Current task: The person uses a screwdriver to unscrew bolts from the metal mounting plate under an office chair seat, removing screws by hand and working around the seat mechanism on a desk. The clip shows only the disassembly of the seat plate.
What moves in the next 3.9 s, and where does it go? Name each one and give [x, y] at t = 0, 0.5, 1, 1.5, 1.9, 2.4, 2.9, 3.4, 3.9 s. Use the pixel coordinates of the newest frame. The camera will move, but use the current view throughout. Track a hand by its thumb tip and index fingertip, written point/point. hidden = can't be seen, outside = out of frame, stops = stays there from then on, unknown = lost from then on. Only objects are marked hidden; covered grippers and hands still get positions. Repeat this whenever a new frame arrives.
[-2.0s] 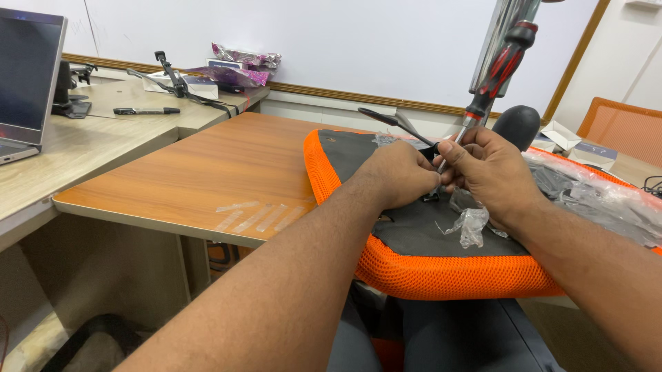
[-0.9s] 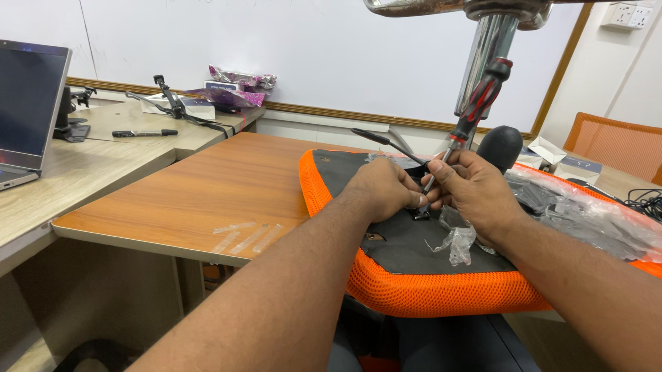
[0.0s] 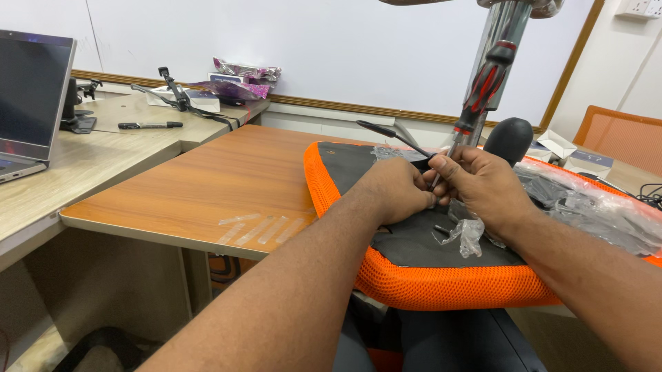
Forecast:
red and black screwdriver: [476, 103] [473, 106] [474, 104] [469, 104] [478, 106] [480, 106] [469, 104] [491, 119] [488, 116]
right hand: [436, 161]/[430, 171] [441, 158]/[428, 159] [439, 163]/[436, 169] [436, 160]/[433, 168] [470, 122]/[442, 134] [451, 122]/[451, 125] [453, 114]/[442, 122] [448, 142]/[429, 140] [439, 146]/[421, 159]

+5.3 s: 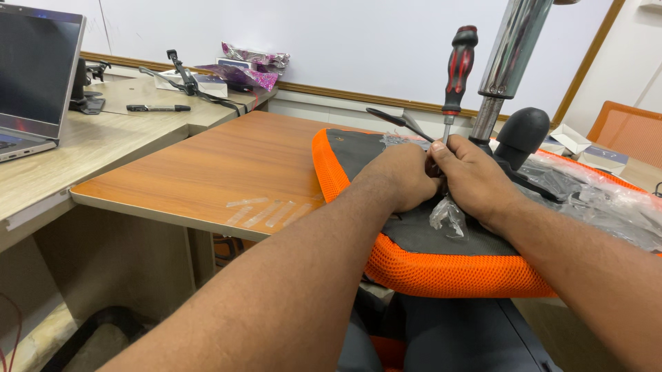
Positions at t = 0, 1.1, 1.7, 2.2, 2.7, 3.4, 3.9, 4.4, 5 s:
red and black screwdriver: [454, 93] [446, 95] [480, 93] [480, 91] [475, 92] [483, 96] [487, 98] [483, 97] [481, 100]
left hand: [437, 185]/[427, 178] [439, 188]/[431, 184] [431, 188]/[429, 154] [434, 184]/[431, 154] [429, 189]/[434, 150] [426, 186]/[432, 154] stops
right hand: [437, 144]/[428, 163] [443, 145]/[434, 142] [453, 142]/[440, 145] [446, 144]/[445, 146] [453, 140]/[445, 145] [448, 140]/[451, 147] [447, 145]/[452, 151] [446, 144]/[449, 155] [442, 153]/[444, 154]

